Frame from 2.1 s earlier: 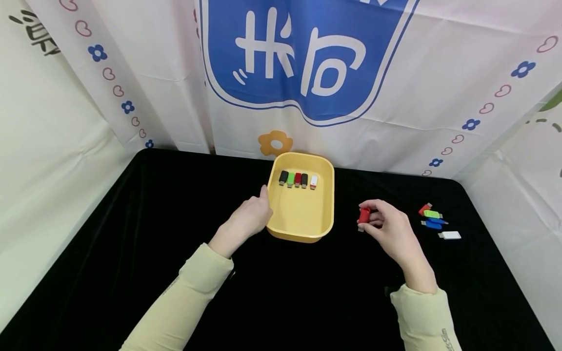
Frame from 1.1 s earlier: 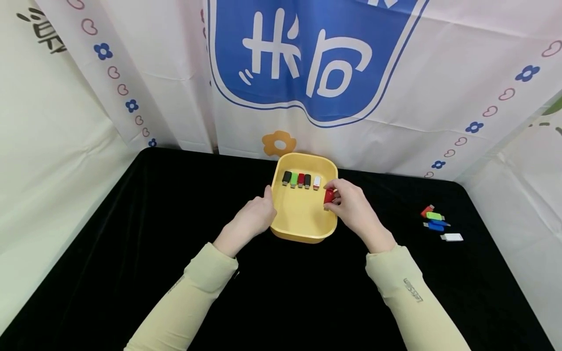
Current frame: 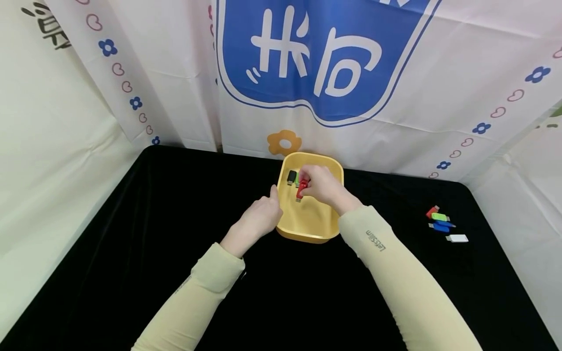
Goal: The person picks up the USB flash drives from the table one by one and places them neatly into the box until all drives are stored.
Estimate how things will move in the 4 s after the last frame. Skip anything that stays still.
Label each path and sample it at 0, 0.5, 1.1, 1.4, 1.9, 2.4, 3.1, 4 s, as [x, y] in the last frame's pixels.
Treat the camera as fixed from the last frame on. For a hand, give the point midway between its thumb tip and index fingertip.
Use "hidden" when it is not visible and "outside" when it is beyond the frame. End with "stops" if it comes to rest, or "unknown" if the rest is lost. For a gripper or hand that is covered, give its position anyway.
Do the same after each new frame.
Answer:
red USB flash drive: [302, 189] [293, 193] [288, 192] stops
right hand: [292, 190] [283, 192] [276, 194] [277, 191] [277, 197] [277, 196] [280, 190] [321, 204]

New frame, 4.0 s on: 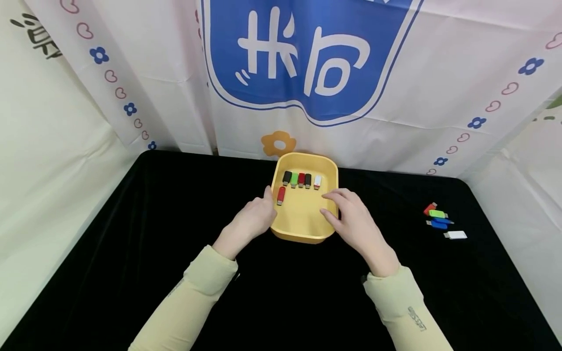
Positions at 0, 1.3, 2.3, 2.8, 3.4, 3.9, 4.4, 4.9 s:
white USB flash drive: [456, 235] [456, 235] [448, 237] [441, 239] [429, 221] [398, 208] [367, 208] [331, 199]
right hand: [315, 204] [451, 218] [440, 237] [435, 241] [423, 220] [389, 208] [359, 201] [325, 196]

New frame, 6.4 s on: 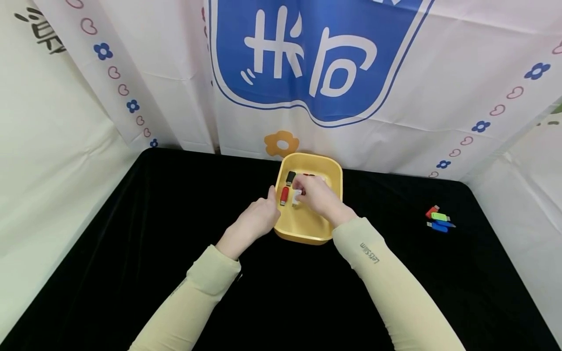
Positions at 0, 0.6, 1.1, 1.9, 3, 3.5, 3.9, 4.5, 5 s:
right hand: [287, 193] [284, 196] [283, 197] [284, 201] [288, 193] [311, 201] [349, 198] [413, 209] [428, 221]

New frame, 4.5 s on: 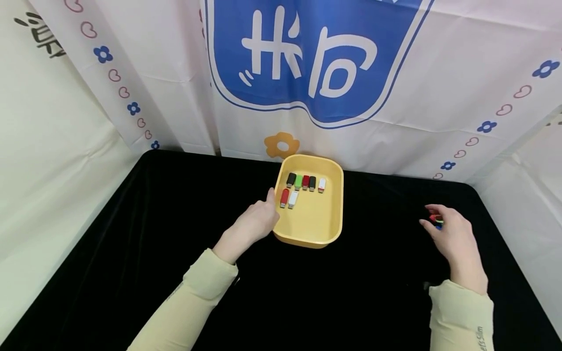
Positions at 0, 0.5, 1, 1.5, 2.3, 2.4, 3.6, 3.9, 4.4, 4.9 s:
blue USB flash drive: [443, 231] [444, 231] [442, 231] [439, 233] [432, 236] [430, 233] [393, 214] [384, 215] [375, 214] [357, 214]
right hand: [416, 212] [432, 224] [430, 230] [430, 233] [424, 239] [424, 235] [387, 214] [375, 215] [365, 212] [347, 210]

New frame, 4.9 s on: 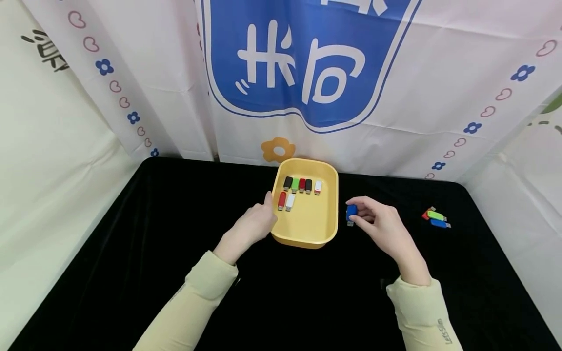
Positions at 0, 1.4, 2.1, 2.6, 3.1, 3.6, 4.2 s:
blue USB flash drive: [351, 214] [324, 210] [304, 204] [301, 204] stops
right hand: [341, 210] [315, 210] [294, 204] stops

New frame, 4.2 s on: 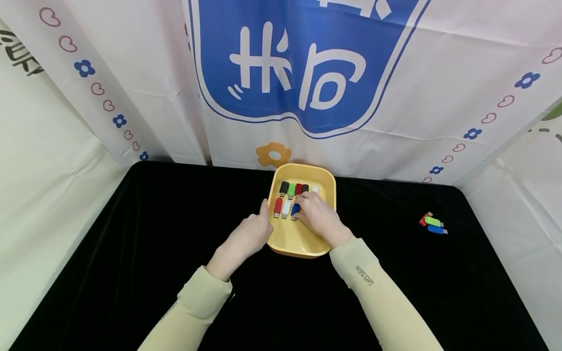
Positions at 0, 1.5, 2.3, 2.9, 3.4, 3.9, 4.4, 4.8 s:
right hand: [286, 209] [286, 207] [346, 200] [405, 217] [424, 228] [424, 236] [421, 233] [421, 232]

